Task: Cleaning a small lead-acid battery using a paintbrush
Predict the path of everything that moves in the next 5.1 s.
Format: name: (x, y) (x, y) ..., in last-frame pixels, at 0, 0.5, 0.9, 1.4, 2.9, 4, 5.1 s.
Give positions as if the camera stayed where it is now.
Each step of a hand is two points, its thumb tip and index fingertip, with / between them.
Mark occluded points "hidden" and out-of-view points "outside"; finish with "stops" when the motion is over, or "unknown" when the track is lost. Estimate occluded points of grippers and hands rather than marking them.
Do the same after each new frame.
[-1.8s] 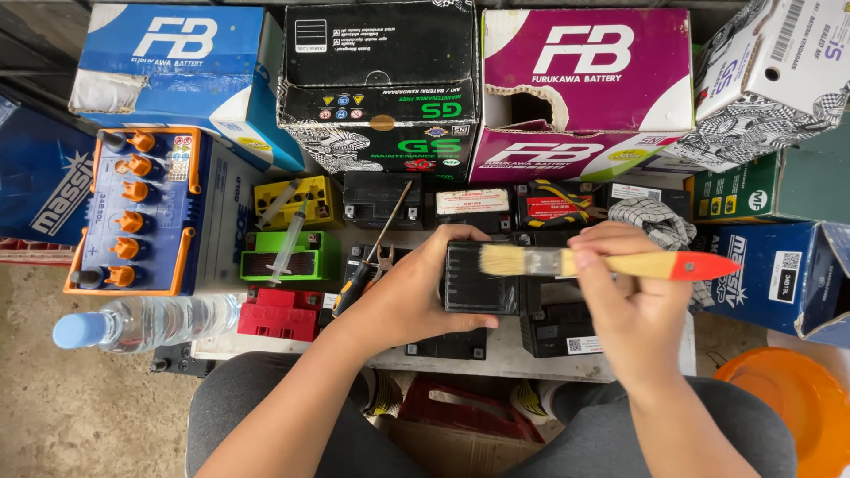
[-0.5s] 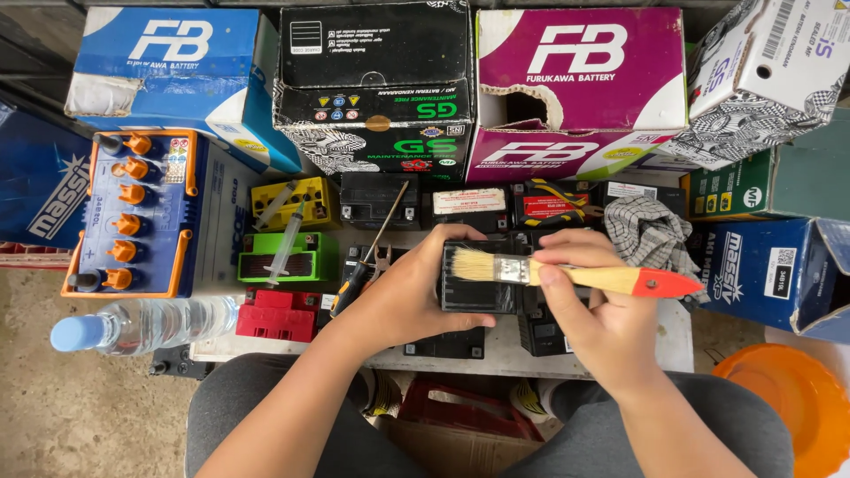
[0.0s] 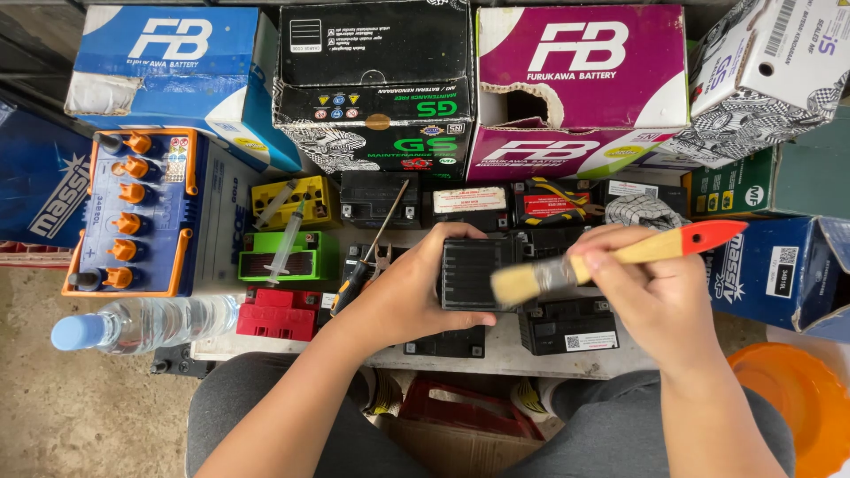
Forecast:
wooden paintbrush with red tip: (618, 260) (634, 237) (629, 252) (620, 253) (587, 263) (581, 259) (621, 258)
right hand: (592, 257)/(580, 258) (612, 230)/(597, 228) (611, 252)/(595, 248) (605, 250)/(591, 247) (572, 264)/(558, 260) (555, 260)/(554, 247) (594, 244)/(592, 248)

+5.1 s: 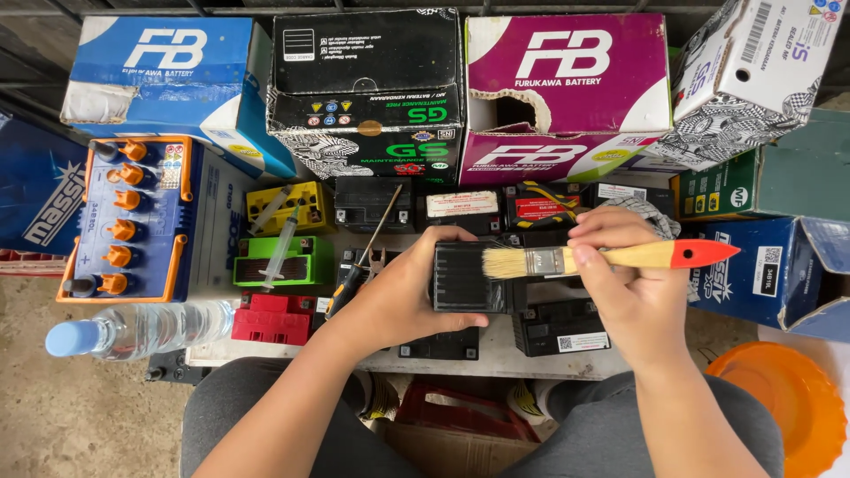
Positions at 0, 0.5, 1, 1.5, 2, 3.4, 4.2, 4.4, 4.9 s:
wooden paintbrush with red tip: (607, 258) (605, 265) (558, 288) (579, 287) (584, 283) (631, 238) (627, 256) (618, 269) (637, 231)
right hand: (582, 245)/(579, 248) (577, 251)/(568, 251) (530, 282)/(524, 270) (551, 291)/(536, 276) (559, 288)/(545, 280) (613, 234)/(597, 229) (611, 255)/(599, 247) (606, 266)/(591, 265) (616, 227)/(606, 219)

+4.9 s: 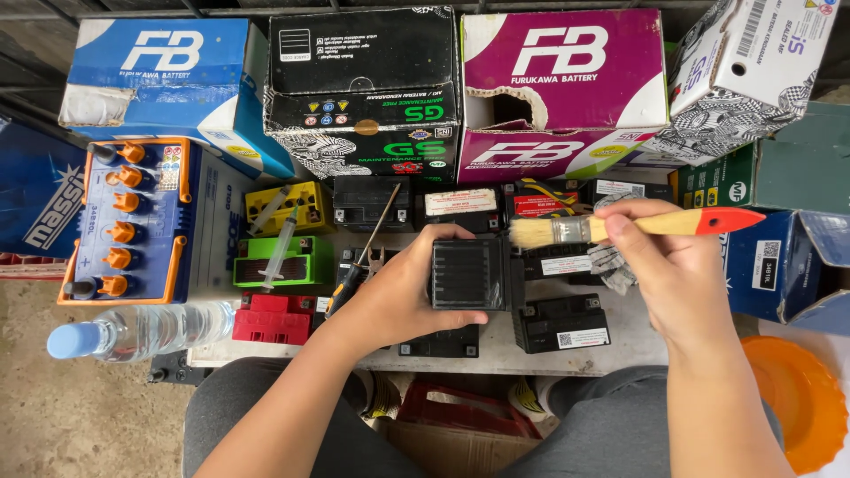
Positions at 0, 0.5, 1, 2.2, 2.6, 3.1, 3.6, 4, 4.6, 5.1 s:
wooden paintbrush with red tip: (634, 226) (615, 236) (580, 261) (607, 251) (593, 262) (585, 271) (587, 272) (555, 289) (579, 286) (591, 281)
right hand: (613, 222)/(603, 214) (595, 232)/(584, 224) (560, 264)/(544, 260) (585, 242)/(575, 242) (565, 257)/(555, 251) (561, 262)/(551, 264) (558, 268)/(552, 266) (528, 285)/(521, 276) (543, 281)/(539, 280) (555, 271)/(550, 275)

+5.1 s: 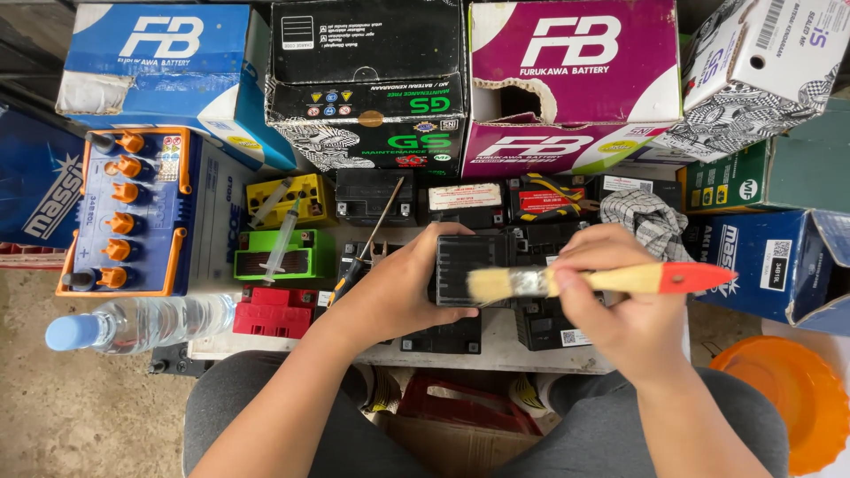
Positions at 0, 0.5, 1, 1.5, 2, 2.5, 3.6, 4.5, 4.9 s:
wooden paintbrush with red tip: (599, 280) (589, 269) (588, 261) (548, 276) (577, 279) (606, 287) (541, 296) (614, 257) (558, 281)
right hand: (562, 270)/(557, 274) (555, 260)/(554, 254) (557, 251)/(557, 242) (520, 273)/(523, 254) (544, 279)/(539, 263) (573, 293)/(558, 282) (511, 285)/(513, 268) (585, 250)/(573, 249) (529, 277)/(526, 268)

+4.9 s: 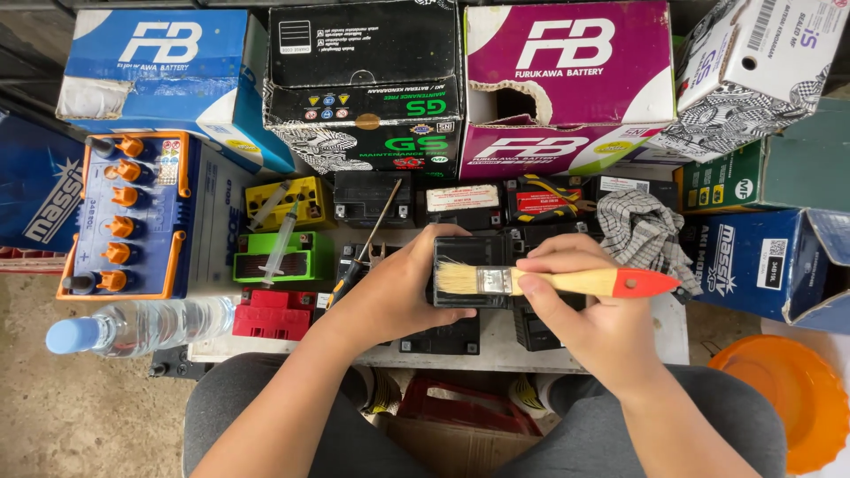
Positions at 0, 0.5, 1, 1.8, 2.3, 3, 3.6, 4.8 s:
wooden paintbrush with red tip: (555, 281) (557, 284) (558, 291) (604, 260) (587, 274) (606, 251) (609, 229) (607, 221)
right hand: (527, 278)/(523, 268) (530, 280)/(522, 276) (527, 285)/(524, 279) (574, 260)/(566, 253) (563, 278)/(551, 272) (588, 253)/(575, 245) (598, 222)/(584, 218) (580, 216)/(582, 212)

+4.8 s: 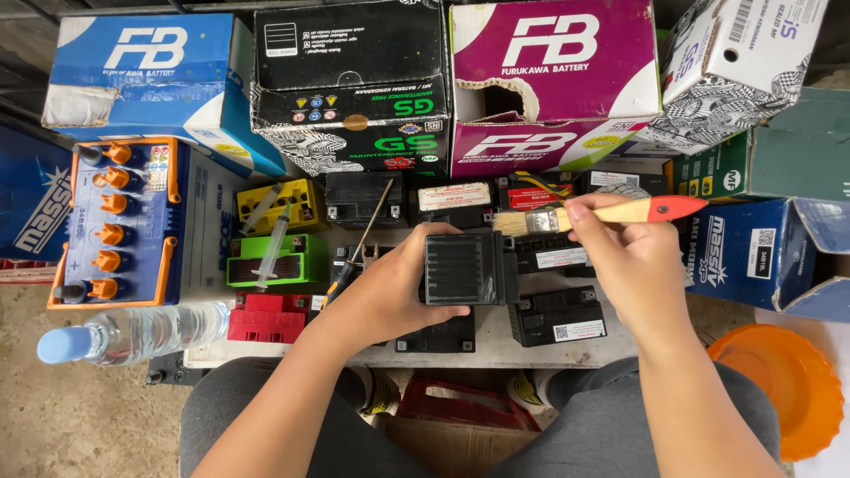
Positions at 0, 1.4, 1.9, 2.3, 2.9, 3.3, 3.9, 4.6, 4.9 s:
wooden paintbrush with red tip: (598, 215) (539, 235) (555, 229) (524, 255) (507, 284) (517, 273) (529, 237) (572, 224) (672, 229)
small black battery marked 7N: (465, 268) (461, 258) (456, 281) (453, 342) (445, 361) (446, 318) (463, 265) stops
left hand: (453, 310)/(458, 229) (479, 307)/(459, 213) (426, 226)/(464, 197) (455, 265)/(504, 255) (468, 278)/(493, 304) (403, 198)/(464, 192) (440, 311)/(446, 219) (443, 311)/(449, 233) (442, 310)/(447, 231)
right hand: (571, 210)/(573, 206) (526, 237)/(503, 227) (523, 266)/(515, 208) (503, 358)/(486, 234) (481, 404)/(465, 293) (465, 376)/(476, 275) (475, 309)/(491, 233) (522, 299)/(529, 205) (653, 226)/(613, 197)

